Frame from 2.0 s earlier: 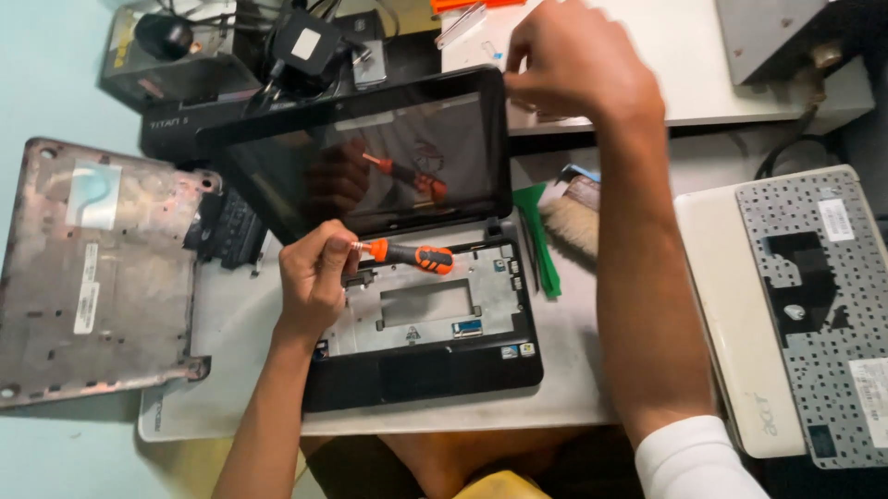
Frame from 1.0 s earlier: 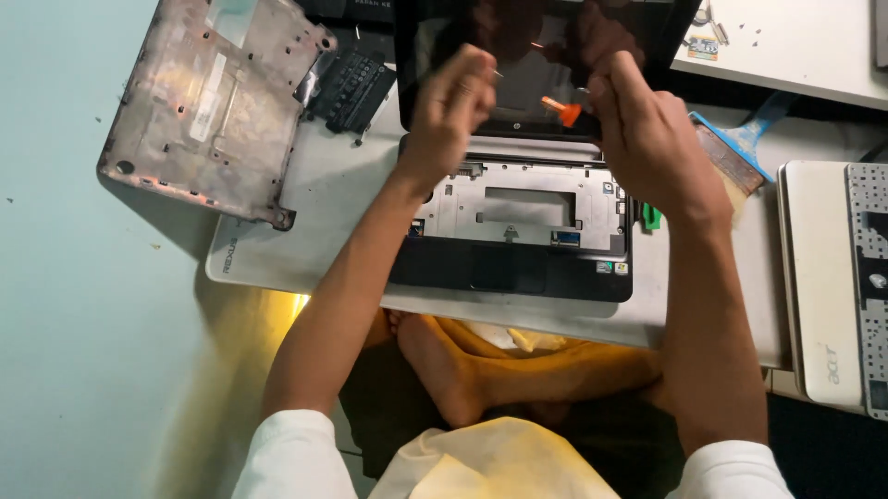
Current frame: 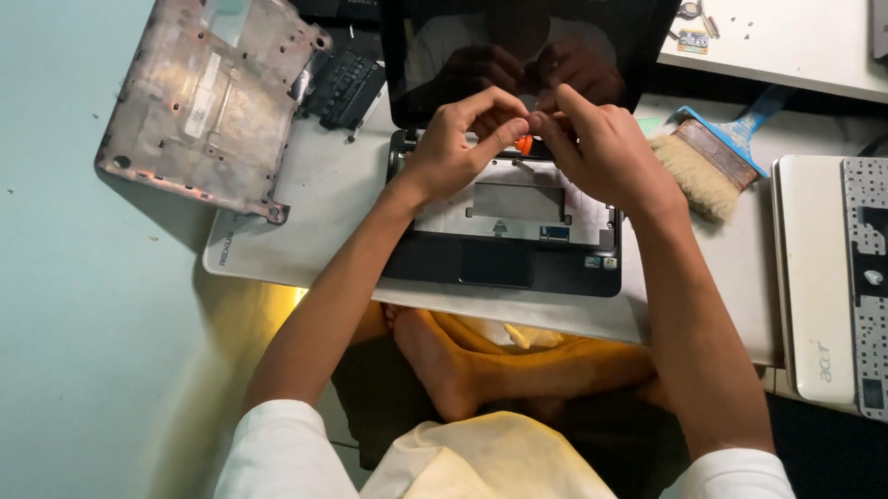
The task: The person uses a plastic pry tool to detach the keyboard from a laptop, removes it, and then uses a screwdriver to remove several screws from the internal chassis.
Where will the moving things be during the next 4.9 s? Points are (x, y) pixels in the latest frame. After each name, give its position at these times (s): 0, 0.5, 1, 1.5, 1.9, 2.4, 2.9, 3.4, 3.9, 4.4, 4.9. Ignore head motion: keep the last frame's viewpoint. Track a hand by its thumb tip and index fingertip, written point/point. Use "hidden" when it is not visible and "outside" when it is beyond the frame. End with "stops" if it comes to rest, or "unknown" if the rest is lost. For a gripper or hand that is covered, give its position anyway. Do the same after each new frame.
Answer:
orange and black screwdriver: (544, 146) (579, 131) (581, 129) (582, 116) (545, 114) (490, 152) (480, 151) (446, 151) (448, 155) (450, 160) (453, 164)
metal screwdriver bit: (531, 115) (521, 105) (525, 117) (522, 114) (479, 124) (444, 176) (437, 175) hidden hidden hidden hidden
left hand: (523, 128)/(527, 126) (509, 109)/(509, 107) (515, 122)/(515, 118) (517, 120)/(514, 116) (454, 109)/(454, 105) (432, 195)/(433, 176) (426, 194)/(426, 174) (419, 197)/(408, 167) (413, 197)/(399, 160) (413, 199)/(399, 163) (415, 198)/(393, 154)
right hand: (536, 124)/(554, 127) (563, 108)/(572, 118) (566, 109)/(580, 124) (551, 120)/(576, 103) (556, 109)/(570, 89) (488, 144)/(495, 132) (479, 141)/(477, 127) (445, 149)/(473, 147) (449, 144)/(464, 132) (452, 141)/(464, 149) (440, 157)/(484, 165)

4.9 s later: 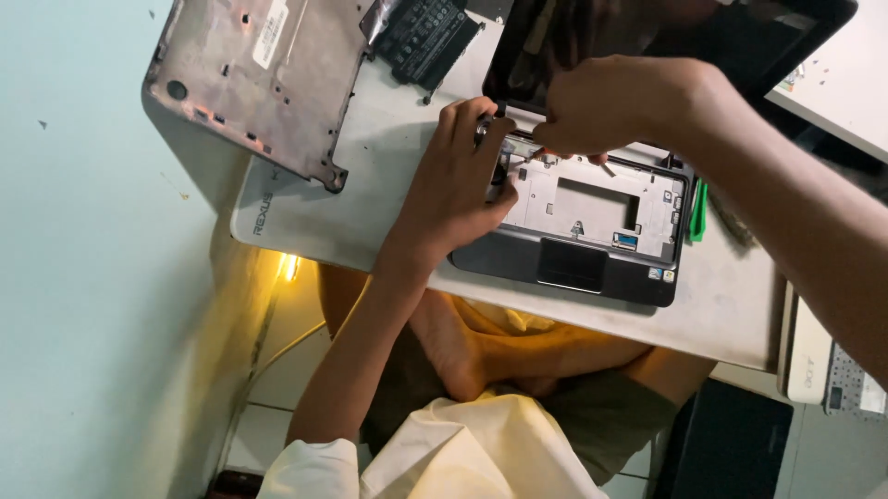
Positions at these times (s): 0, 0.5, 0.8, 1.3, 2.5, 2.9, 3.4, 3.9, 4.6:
orange and black screwdriver: (558, 146) (557, 146) (556, 146) (556, 146) (720, 266) (726, 259) (715, 264) (696, 253) (696, 110)
metal screwdriver bit: (608, 169) (608, 169) (608, 169) (608, 169) (608, 169) (608, 169) (608, 169) (608, 169) (608, 77)
metal screwdriver bit: hidden hidden hidden hidden (621, 196) (719, 153) (813, 112) stops
left hand: (509, 177)/(510, 126) (509, 173)/(512, 121) (505, 177)/(507, 117) (509, 179)/(513, 128) (622, 206)/(619, 218) (815, 159)/(788, 161) (737, 172)/(782, 165) (546, 161)/(575, 155) (601, 78)/(610, 73)
right hand: (553, 138)/(588, 153) (547, 141)/(584, 152) (563, 146)/(576, 147) (528, 115)/(560, 107) (715, 258)/(709, 245) (727, 258)/(724, 246) (714, 264)/(713, 252) (679, 256)/(694, 239) (685, 120)/(706, 100)

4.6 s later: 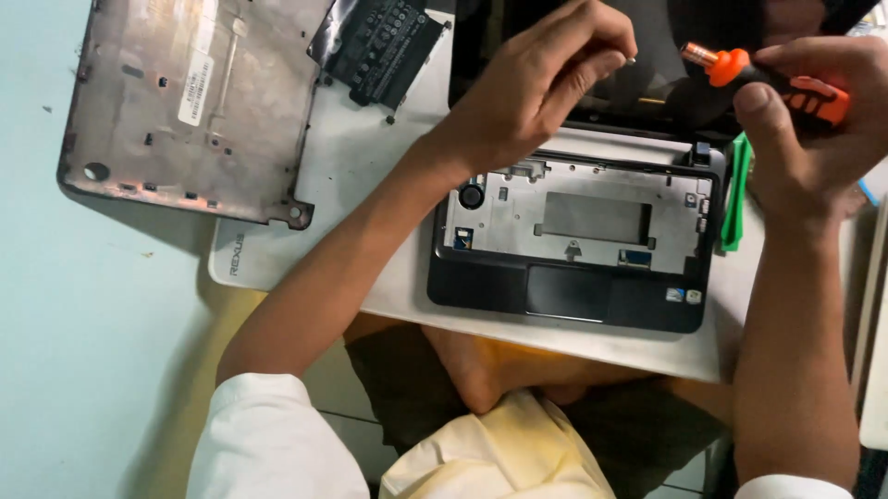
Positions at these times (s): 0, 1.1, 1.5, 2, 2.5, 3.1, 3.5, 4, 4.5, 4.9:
orange and black screwdriver: (767, 80) (726, 139) (707, 150) (634, 184) (582, 169) hidden hidden hidden hidden hidden
metal screwdriver bit: (630, 58) (630, 102) (628, 112) (545, 180) (515, 174) hidden hidden hidden hidden hidden
left hand: (619, 61)/(632, 55) (612, 103)/(620, 92) (619, 113)/(629, 101) (537, 96)/(496, 125) (468, 151)/(443, 163) (471, 147)/(443, 163) (474, 184)/(479, 178) (469, 161)/(471, 153) (489, 176)/(506, 165) (494, 173)/(508, 168)
right hand: (749, 96)/(784, 66) (704, 147)/(736, 120) (675, 155)/(713, 126) (620, 196)/(622, 163) (576, 180)/(580, 153) (525, 152)/(582, 150) (535, 149)/(562, 140) (518, 141)/(543, 147) (540, 144)/(583, 160) (555, 151)/(592, 176)

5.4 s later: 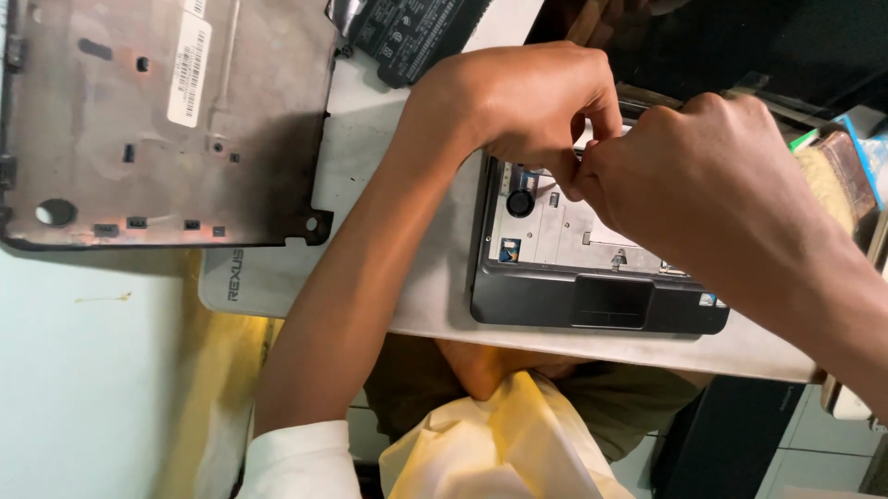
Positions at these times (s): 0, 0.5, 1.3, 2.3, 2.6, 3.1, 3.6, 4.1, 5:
orange and black screwdriver: hidden hidden (640, 175) (610, 282) (651, 273) (695, 124) (666, 120) (663, 119) (633, 117)
metal screwdriver bit: hidden hidden (571, 184) (592, 225) (648, 201) hidden hidden hidden hidden
left hand: (557, 196)/(596, 182) (557, 200)/(601, 181) (541, 167)/(575, 160) (561, 155)/(590, 121) (602, 174)/(604, 151) (608, 148)/(625, 140) (606, 129)/(621, 120) (605, 130)/(622, 121) (634, 194)/(619, 174)
right hand: (602, 163)/(648, 193) (605, 149)/(656, 182) (636, 145)/(637, 155) (574, 271)/(634, 230) (652, 249)/(652, 227) (682, 123)/(715, 102) (654, 116)/(684, 95) (657, 114)/(690, 91) (631, 76)/(665, 91)

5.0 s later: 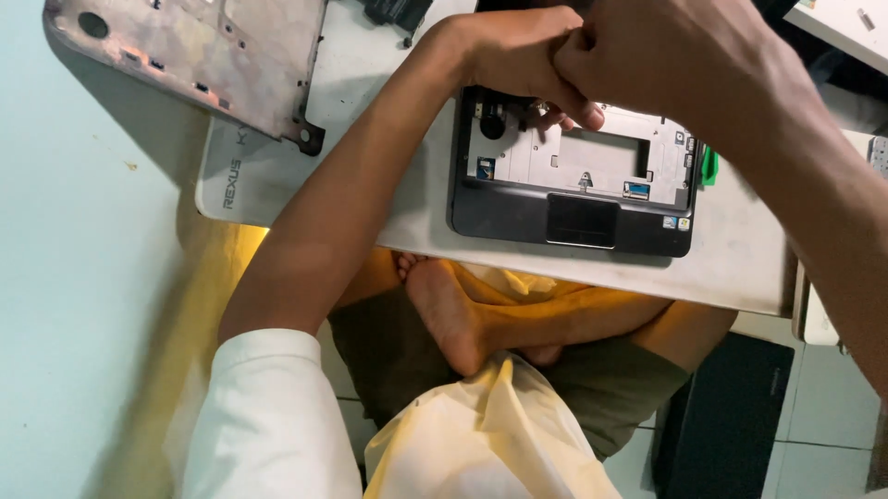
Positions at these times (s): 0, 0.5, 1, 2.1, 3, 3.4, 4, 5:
orange and black screwdriver: (579, 69) (566, 69) (570, 38) (580, 40) hidden hidden (567, 64) (626, 32)
metal screwdriver bit: hidden (533, 113) (552, 93) hidden hidden hidden hidden (574, 82)
right hand: (573, 39)/(604, 50) (555, 76)/(563, 53) (559, 7)/outside (559, 51)/outside (601, 63)/(594, 8) (590, 64)/outside (574, 95)/(571, 33) (634, 50)/outside

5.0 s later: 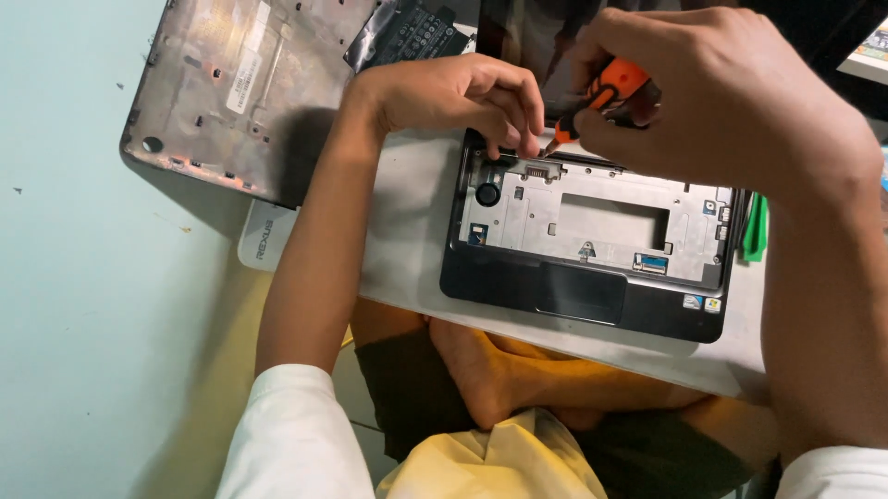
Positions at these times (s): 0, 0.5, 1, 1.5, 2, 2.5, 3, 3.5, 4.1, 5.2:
orange and black screwdriver: (591, 105) (558, 120) (625, 63) (645, 50) (783, 109) (690, 414) (719, 398) (779, 124) (789, 139) (721, 180)
blue HP laptop: (608, 166) (608, 166) (608, 166) (608, 166) (604, 151) (611, 240) (603, 255) stops
metal screwdriver bit: (542, 154) (542, 138) (542, 122) (552, 108) (736, 179) (724, 161) (712, 144) (700, 127) (686, 158) (678, 209)
left hand: (508, 142)/(533, 132) (511, 139)/(535, 127) (498, 143)/(533, 138) (541, 130)/(535, 124) outside outside (511, 30)/(521, 27) (500, 19)/(519, 16) (501, 6)/(500, 10) outside
right hand: (603, 121)/(592, 74) (563, 131)/(579, 99) (636, 79)/(635, 31) (653, 63)/(663, 13) outside (670, 338)/(685, 301) (653, 367)/(658, 305) (790, 95)/(787, 58) (827, 92)/(835, 82) (777, 103)/(810, 79)

